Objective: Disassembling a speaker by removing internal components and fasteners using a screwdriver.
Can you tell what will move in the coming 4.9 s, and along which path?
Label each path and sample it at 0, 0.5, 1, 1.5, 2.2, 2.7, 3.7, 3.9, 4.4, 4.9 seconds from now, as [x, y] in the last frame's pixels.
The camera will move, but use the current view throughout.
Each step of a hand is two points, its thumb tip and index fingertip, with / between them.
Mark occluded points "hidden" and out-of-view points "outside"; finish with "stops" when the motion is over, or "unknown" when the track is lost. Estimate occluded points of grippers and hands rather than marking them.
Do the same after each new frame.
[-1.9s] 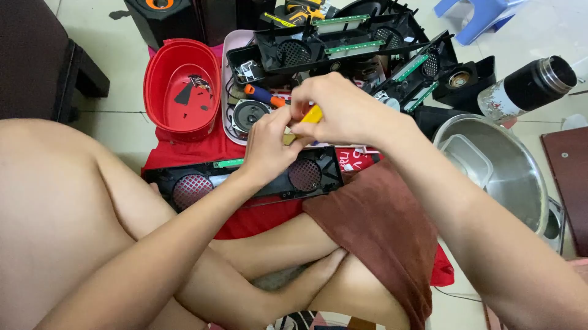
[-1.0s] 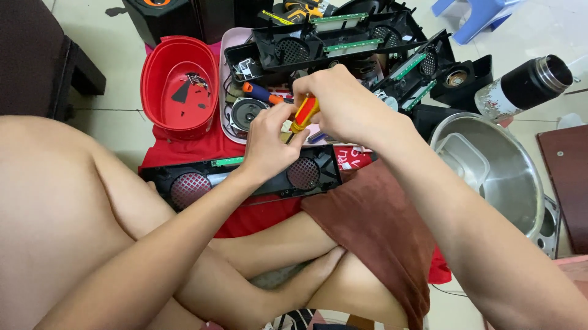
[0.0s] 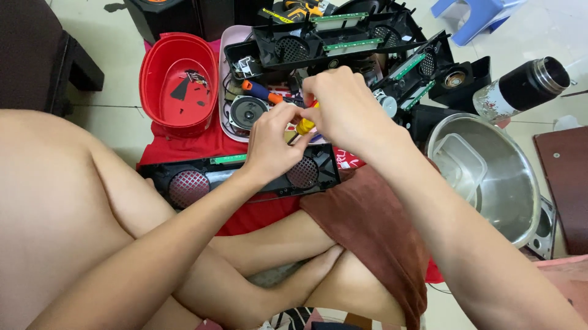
yellow and red screwdriver: [307, 122] [307, 111] [309, 112] [309, 112] [345, 137] [369, 149] [384, 182] [385, 181] [280, 137] [246, 136]
left hand: [312, 136]/[306, 119] [313, 132]/[300, 118] [314, 135]/[301, 122] [313, 135]/[297, 121] [280, 161]/[280, 152] [290, 155]/[289, 152] [214, 115]/[203, 78] [225, 130]/[219, 107] [239, 162]/[249, 169] [236, 159]/[244, 159]
right hand: [304, 114]/[310, 107] [309, 114]/[315, 92] [299, 105]/[324, 103] [297, 109]/[316, 104] [314, 143]/[317, 141] [330, 145]/[333, 146] [351, 172]/[348, 170] [347, 175]/[347, 170] [239, 153]/[247, 144] [216, 153]/[218, 143]

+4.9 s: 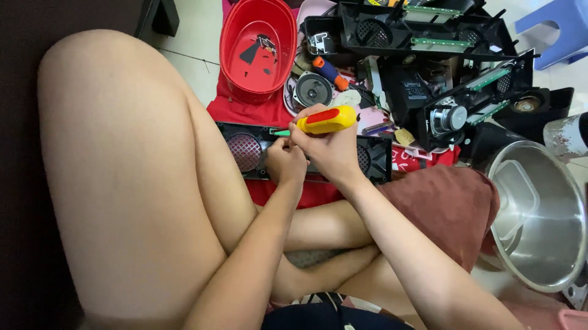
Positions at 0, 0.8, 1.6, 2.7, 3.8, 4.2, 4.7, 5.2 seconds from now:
yellow and red screwdriver: [324, 121] [302, 89] [292, 88] [296, 101] [306, 99] [306, 94] [302, 90] [307, 118]
left hand: [292, 142]/[299, 143] [293, 147]/[278, 140] [299, 119]/[283, 97] [301, 111]/[286, 98] [312, 115]/[293, 100] [303, 118]/[286, 99] [296, 119]/[286, 100] [299, 115]/[290, 103]
right hand: [291, 131]/[296, 122] [276, 87]/[304, 99] [289, 124]/[288, 95] [294, 108]/[292, 92] [304, 95]/[319, 79] [289, 89]/[323, 76] [288, 92]/[316, 82] [279, 139]/[283, 114]

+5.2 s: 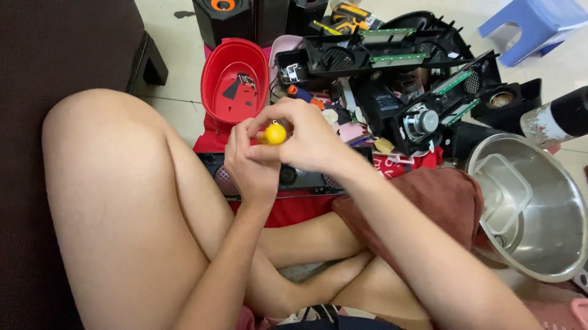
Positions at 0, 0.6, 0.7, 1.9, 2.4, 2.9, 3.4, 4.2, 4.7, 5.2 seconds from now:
yellow and red screwdriver: [273, 135] [328, 155] [337, 159] [387, 195] [384, 193] [382, 193] [382, 193] [374, 194] [369, 195] [376, 199]
narrow green circuit board: [293, 155] [293, 155] [293, 155] [293, 155] [293, 155] [313, 150] [317, 145] [334, 128] [350, 100] [356, 107]
left hand: [272, 133]/[262, 124] [254, 161]/[268, 163] [251, 159]/[267, 161] [285, 143]/[283, 146] [287, 113]/[284, 100] [299, 155]/[300, 149] [310, 153]/[309, 148] [328, 131]/[326, 132] [347, 110]/[346, 105] [308, 144]/[310, 136]
right hand: [251, 155]/[253, 133] [281, 156]/[283, 152] [291, 155]/[290, 151] [349, 181]/[344, 179] [346, 180]/[343, 179] [344, 184]/[341, 181] [343, 185]/[339, 181] [338, 188]/[336, 181] [340, 191]/[337, 182] [354, 182]/[351, 175]

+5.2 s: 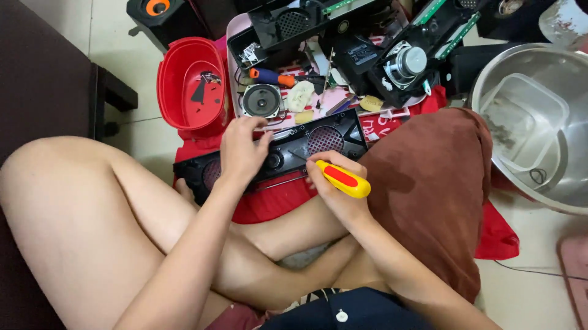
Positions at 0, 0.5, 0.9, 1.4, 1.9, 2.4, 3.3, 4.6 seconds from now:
yellow and red screwdriver: [340, 178] [327, 164] [321, 160] [306, 126] [292, 108] [279, 107] [281, 104] [289, 97]
left hand: [268, 136]/[267, 127] [283, 147]/[282, 140] [282, 146]/[280, 139] [281, 149]/[280, 142] [282, 147]/[282, 141] [288, 145]/[284, 133] [301, 128]/[275, 94] [304, 121]/[281, 109]
right hand: [311, 166]/[308, 160] [300, 153]/[301, 147] [293, 153]/[294, 147] [285, 141]/[287, 136] [283, 106]/[310, 106] [285, 123]/[282, 109] [265, 115]/[275, 100] [276, 103]/[300, 89]

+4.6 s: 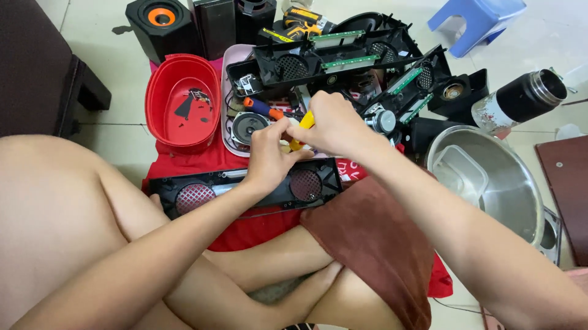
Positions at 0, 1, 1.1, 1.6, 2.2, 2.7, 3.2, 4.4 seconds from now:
left hand: [314, 154]/[295, 139] [305, 149]/[293, 136] [306, 151]/[293, 138] [315, 151]/[297, 139] [303, 145]/[299, 135] [311, 151]/[295, 143] [312, 149]/[286, 136] [302, 150]/[296, 141]
right hand: [291, 132]/[313, 124] [306, 148]/[292, 133] [293, 150]/[292, 135] [290, 126]/[307, 127] [296, 136]/[294, 129] [308, 157]/[307, 145] [281, 128]/[304, 120] [305, 148]/[298, 133]

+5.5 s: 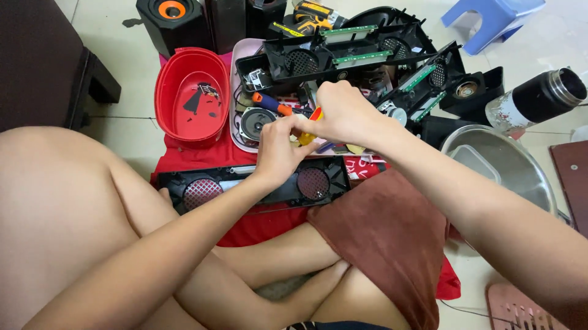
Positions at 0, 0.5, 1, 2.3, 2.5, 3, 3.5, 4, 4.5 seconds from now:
right hand: [298, 127]/[326, 122] [310, 142]/[309, 125] [320, 140]/[310, 128] [302, 128]/[318, 121] [298, 134]/[314, 125] [294, 148]/[305, 121] [303, 134]/[313, 125] [299, 126]/[322, 123] [321, 141]/[305, 132]

